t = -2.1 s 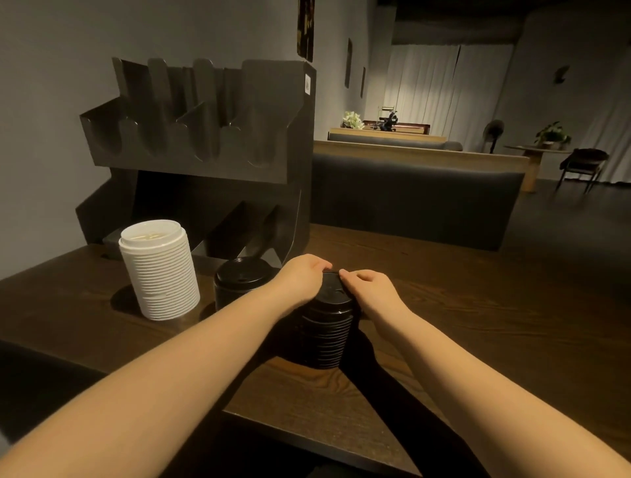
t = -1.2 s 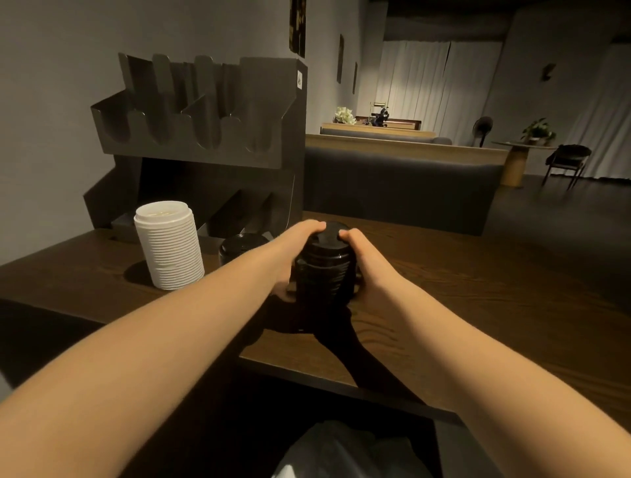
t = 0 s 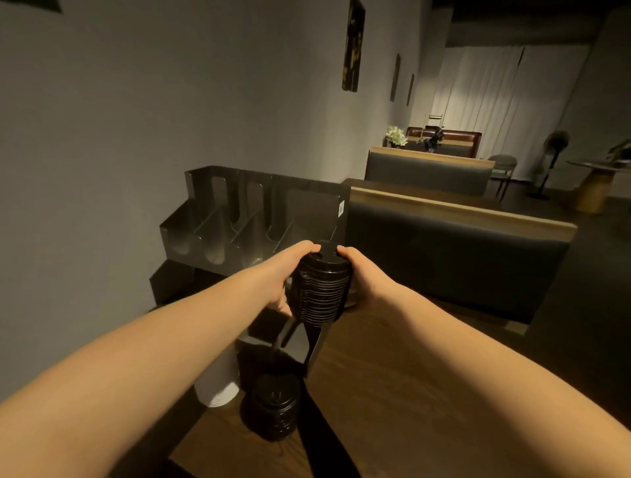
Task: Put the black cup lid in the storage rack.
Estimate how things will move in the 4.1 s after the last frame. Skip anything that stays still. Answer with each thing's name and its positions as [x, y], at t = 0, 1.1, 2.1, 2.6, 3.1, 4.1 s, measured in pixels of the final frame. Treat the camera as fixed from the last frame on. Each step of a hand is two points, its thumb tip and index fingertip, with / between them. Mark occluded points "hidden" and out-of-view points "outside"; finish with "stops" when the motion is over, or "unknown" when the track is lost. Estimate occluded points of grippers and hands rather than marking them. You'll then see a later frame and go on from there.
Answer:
stack of black cup lids: [323, 284] [309, 224] [303, 243] [297, 253] stops
stack of black cup lids: [275, 404] [275, 404] [275, 404] [275, 404] [275, 404] [278, 389]
left hand: [321, 250]/[314, 274] [303, 202]/[308, 220] [302, 239]/[301, 254] [285, 254]/[303, 231] [283, 257]/[288, 239] [283, 359]/[271, 372]
right hand: [334, 248]/[326, 267] [325, 200]/[325, 208] [304, 223]/[302, 228] [307, 236]/[304, 232] [284, 248]/[288, 237] [283, 352]/[276, 373]

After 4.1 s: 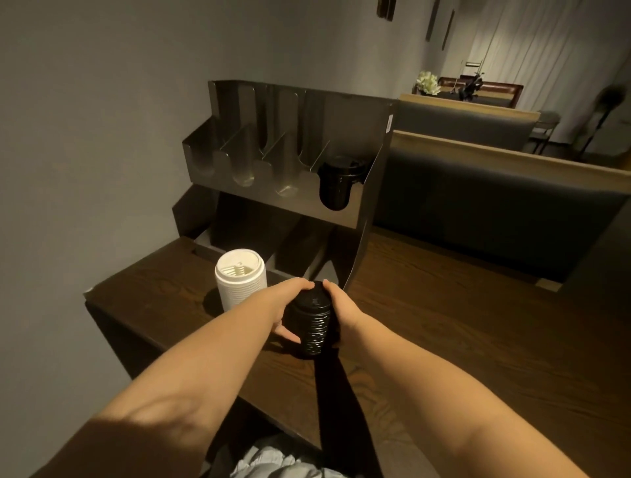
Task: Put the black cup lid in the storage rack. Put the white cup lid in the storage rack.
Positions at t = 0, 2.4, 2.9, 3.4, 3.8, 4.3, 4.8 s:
stack of black cup lids: [313, 319] [294, 160] [294, 165] [280, 150] stops
right hand: [319, 283]/[309, 305] [296, 142]/[295, 144] [296, 142]/[298, 154] [237, 149]/[240, 164] [236, 250]/[259, 272] [244, 257]/[242, 281] [249, 268]/[241, 283]

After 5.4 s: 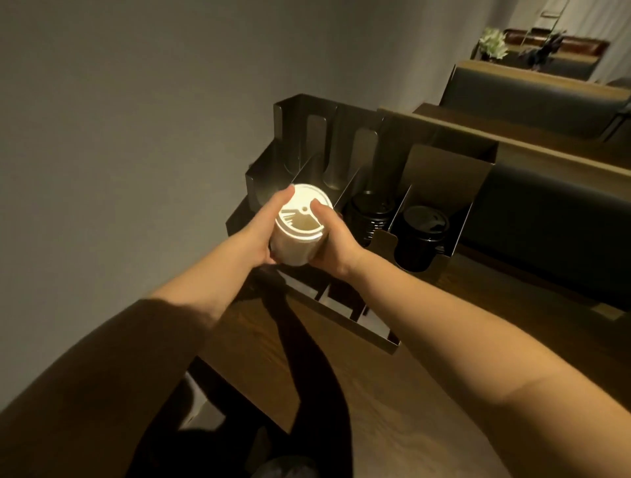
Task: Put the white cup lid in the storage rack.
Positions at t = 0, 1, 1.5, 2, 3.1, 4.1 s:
stack of white cup lids: [300, 225] [329, 158] [322, 184] [323, 182] [324, 174] [324, 174]
left hand: [296, 190]/[298, 213] [321, 120]/[321, 146] [325, 147]/[315, 142] [312, 179]/[326, 153] [366, 186]/[393, 164] [423, 216]/[428, 219]
right hand: [309, 205]/[297, 214] [338, 122]/[333, 145] [330, 156]/[332, 161] [330, 166]/[330, 160] [407, 167]/[404, 164] [450, 200]/[447, 218]

